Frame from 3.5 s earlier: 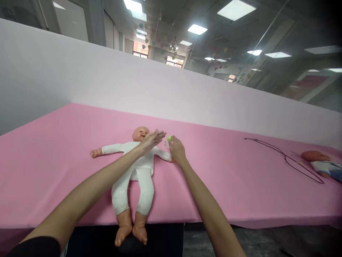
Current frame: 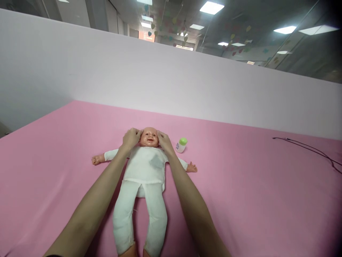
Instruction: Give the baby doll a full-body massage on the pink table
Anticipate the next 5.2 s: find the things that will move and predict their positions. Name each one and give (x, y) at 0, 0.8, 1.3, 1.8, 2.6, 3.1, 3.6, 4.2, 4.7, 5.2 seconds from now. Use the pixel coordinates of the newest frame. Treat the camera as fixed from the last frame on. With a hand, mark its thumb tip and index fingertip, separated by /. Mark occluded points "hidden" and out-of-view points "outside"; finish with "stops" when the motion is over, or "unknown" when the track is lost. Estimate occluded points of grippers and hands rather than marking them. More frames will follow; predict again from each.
left hand: (143, 130)/(143, 138) (148, 145)/(149, 129) (147, 142)/(149, 130) (137, 146)/(137, 143) (110, 152)/(106, 147) (121, 146)/(118, 143) (134, 162)/(138, 158) (117, 145)/(115, 145) (132, 159)/(137, 156) (127, 153)/(127, 147)
right hand: (157, 130)/(153, 135) (151, 146)/(153, 130) (153, 142)/(155, 130) (158, 151)/(157, 152) (183, 160)/(189, 168) (187, 170)/(193, 165) (163, 169)/(162, 163) (186, 153)/(184, 149) (165, 167)/(162, 160) (171, 162)/(172, 152)

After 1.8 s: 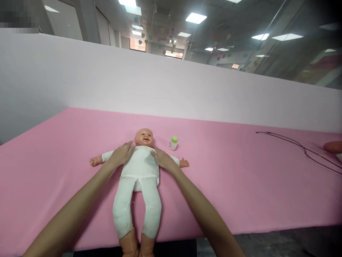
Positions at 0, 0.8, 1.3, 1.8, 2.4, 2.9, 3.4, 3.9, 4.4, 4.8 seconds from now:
left hand: (133, 146)/(133, 143) (108, 152)/(104, 148) (119, 146)/(115, 144) (131, 159)/(134, 156) (114, 146)/(112, 146) (129, 157)/(133, 154) (124, 152)/(124, 147) (119, 149)/(118, 147) (131, 162)/(137, 162) (116, 147)/(115, 148)
right hand: (152, 149)/(152, 151) (176, 156)/(182, 163) (179, 164)/(184, 159) (158, 164)/(156, 159) (177, 149)/(176, 146) (159, 162)/(156, 157) (164, 158)/(165, 149) (172, 152)/(172, 148) (155, 168)/(150, 166) (176, 151)/(177, 147)

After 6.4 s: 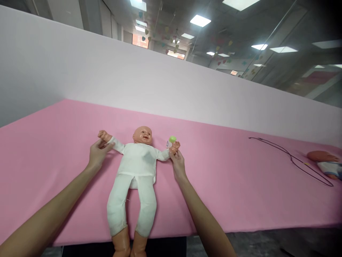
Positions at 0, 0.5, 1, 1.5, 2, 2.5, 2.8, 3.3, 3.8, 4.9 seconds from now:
left hand: (115, 143)/(111, 142) (113, 142)/(100, 132) (106, 144)/(96, 144) (167, 129)/(172, 136) unknown
right hand: (170, 151)/(170, 146) (171, 151)/(173, 146) (178, 154)/(180, 161) (172, 142)/(172, 135) (162, 141)/(161, 132) (152, 145)/(157, 135) (153, 148)/(157, 137) (163, 155)/(169, 149) (169, 158)/(171, 154) (156, 139)/(158, 144)

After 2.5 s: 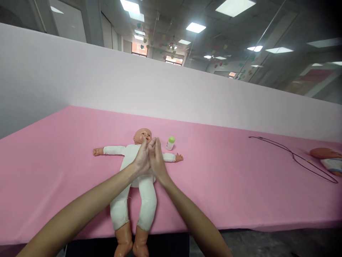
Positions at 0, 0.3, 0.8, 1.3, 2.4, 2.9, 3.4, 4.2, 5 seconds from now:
left hand: (148, 135)/(162, 139) (145, 139)/(154, 138) (124, 152)/(121, 144) (118, 154)/(116, 146) (133, 135)/(128, 140) (119, 164)/(122, 164) (132, 138)/(128, 141) (123, 145)/(123, 141) (120, 161)/(121, 157)
right hand: (151, 144)/(155, 135) (152, 148)/(156, 138) (162, 154)/(168, 149) (168, 158)/(170, 154) (156, 140)/(158, 144) (165, 169)/(160, 166) (156, 139)/(157, 143) (159, 144)/(160, 140) (162, 161)/(157, 157)

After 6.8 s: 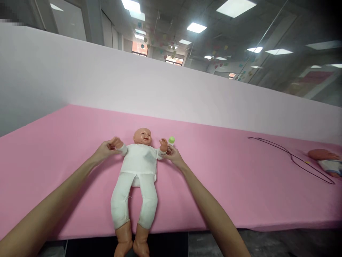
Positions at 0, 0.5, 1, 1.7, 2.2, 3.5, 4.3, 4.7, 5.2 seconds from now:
left hand: (123, 151)/(123, 146) (114, 150)/(106, 139) (106, 147)/(98, 148) unknown
right hand: (161, 154)/(160, 146) (171, 153)/(176, 145) (178, 153)/(179, 157) (172, 145)/(168, 137) (158, 143)/(158, 132) (145, 159)/(150, 149) (148, 161)/(152, 151) (141, 159)/(143, 149) (144, 170)/(147, 158)

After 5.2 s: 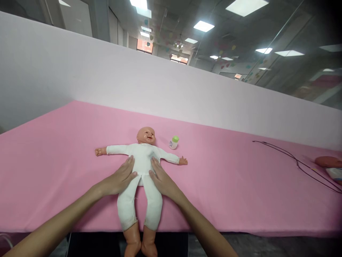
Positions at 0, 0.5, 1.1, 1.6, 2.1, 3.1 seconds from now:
left hand: (137, 172)/(136, 157) (139, 157)/(135, 146) (146, 153)/(141, 143) (125, 242)/(133, 227) (111, 230)/(116, 222) (106, 245)/(108, 239)
right hand: (148, 169)/(151, 157) (153, 157)/(156, 149) (152, 153)/(153, 145) (184, 157)/(185, 164) (185, 149)/(184, 152) (180, 146)/(181, 151)

